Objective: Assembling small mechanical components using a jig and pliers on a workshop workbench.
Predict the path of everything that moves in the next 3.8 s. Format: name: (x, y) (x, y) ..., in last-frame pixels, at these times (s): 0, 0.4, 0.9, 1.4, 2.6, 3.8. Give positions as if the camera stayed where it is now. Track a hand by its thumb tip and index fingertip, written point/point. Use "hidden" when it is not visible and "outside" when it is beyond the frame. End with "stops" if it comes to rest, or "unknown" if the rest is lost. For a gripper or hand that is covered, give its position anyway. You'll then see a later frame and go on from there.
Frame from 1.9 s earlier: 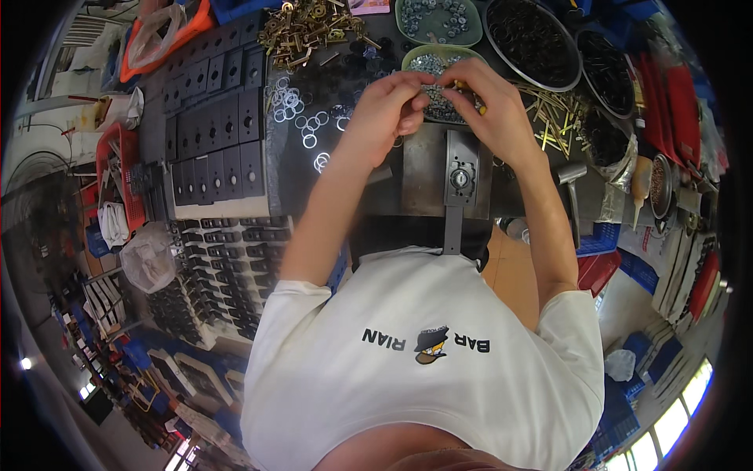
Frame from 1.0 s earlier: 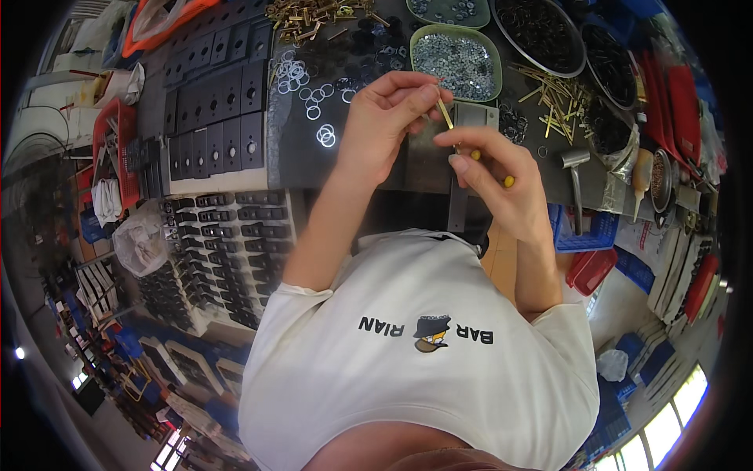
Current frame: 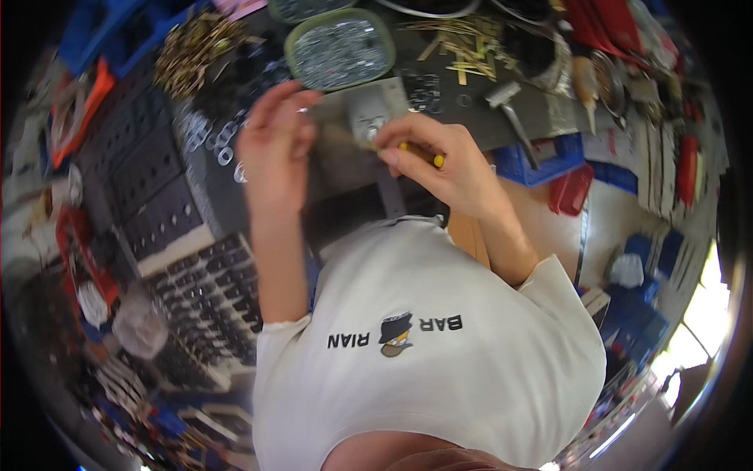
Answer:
yellow-handled pliers: (420, 152) (429, 148) (439, 143) (450, 139) (485, 113) (419, 141)
flat brass strip: hidden hidden hidden (386, 108) (434, 115) (386, 126)
small silver washer: (304, 110) (256, 127) hidden hidden hidden hidden
left hand: (290, 107)/(292, 88) (239, 128)/(239, 111) (288, 134)/(283, 119) (320, 115)/(318, 104) (228, 50)/(220, 45) (351, 157)/(342, 135)
right hand: (397, 148)/(393, 131) (578, 120)/(582, 119) (490, 71)/(495, 68) (426, 137)/(412, 111) (442, 88)/(438, 90) (383, 133)/(389, 126)

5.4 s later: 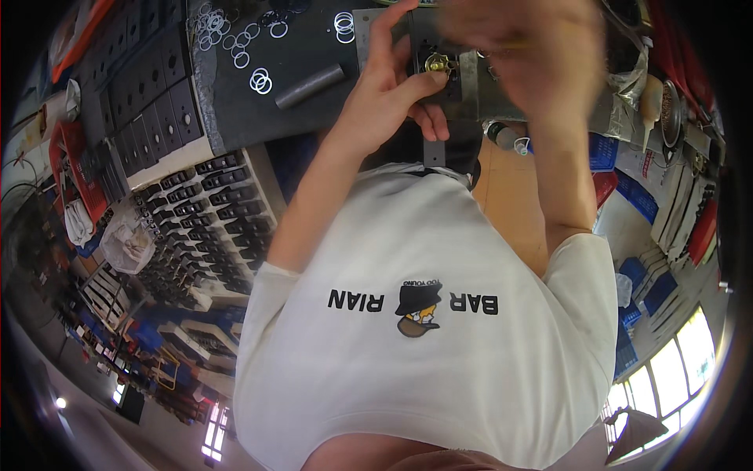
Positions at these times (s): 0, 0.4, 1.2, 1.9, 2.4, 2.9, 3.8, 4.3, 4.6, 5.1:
yellow-handled pliers: (513, 46) (527, 34) outside (581, 102) (674, 178) (651, 169) (590, 102) (538, 61) (541, 54) (536, 52)
black door handle with plate: (437, 85) (435, 80) (435, 82) (433, 83) (433, 83) (433, 83) (433, 83) (440, 112) (425, 116) (404, 112)
steel hammer: (581, 98) (581, 98) (581, 98) (578, 90) (623, 154) (588, 213) (589, 91) stops
steel cylindrical punch: (309, 86) (309, 86) (309, 86) (341, 74) (464, 51) (458, 56) (313, 79) (303, 86) stops
brass spindle hub: (438, 65) (438, 63) (438, 63) (436, 67) (436, 67) (436, 67) (436, 67) (437, 60) (422, 57) (408, 48)
flat brass strip: hidden hidden (440, 58) hidden hidden hidden hidden (444, 29) (425, 26) (408, 13)
left hand: (445, 79)/(416, 7) (443, 78)/(408, 7) (447, 77)/(413, 9) (339, 91)/(333, 58) (449, 65)/(455, 17) (450, 74)/(457, 35) (346, 86)/(329, 32) (447, 105)/(385, 26) (431, 96)/(373, 36) (425, 85)/(364, 27)

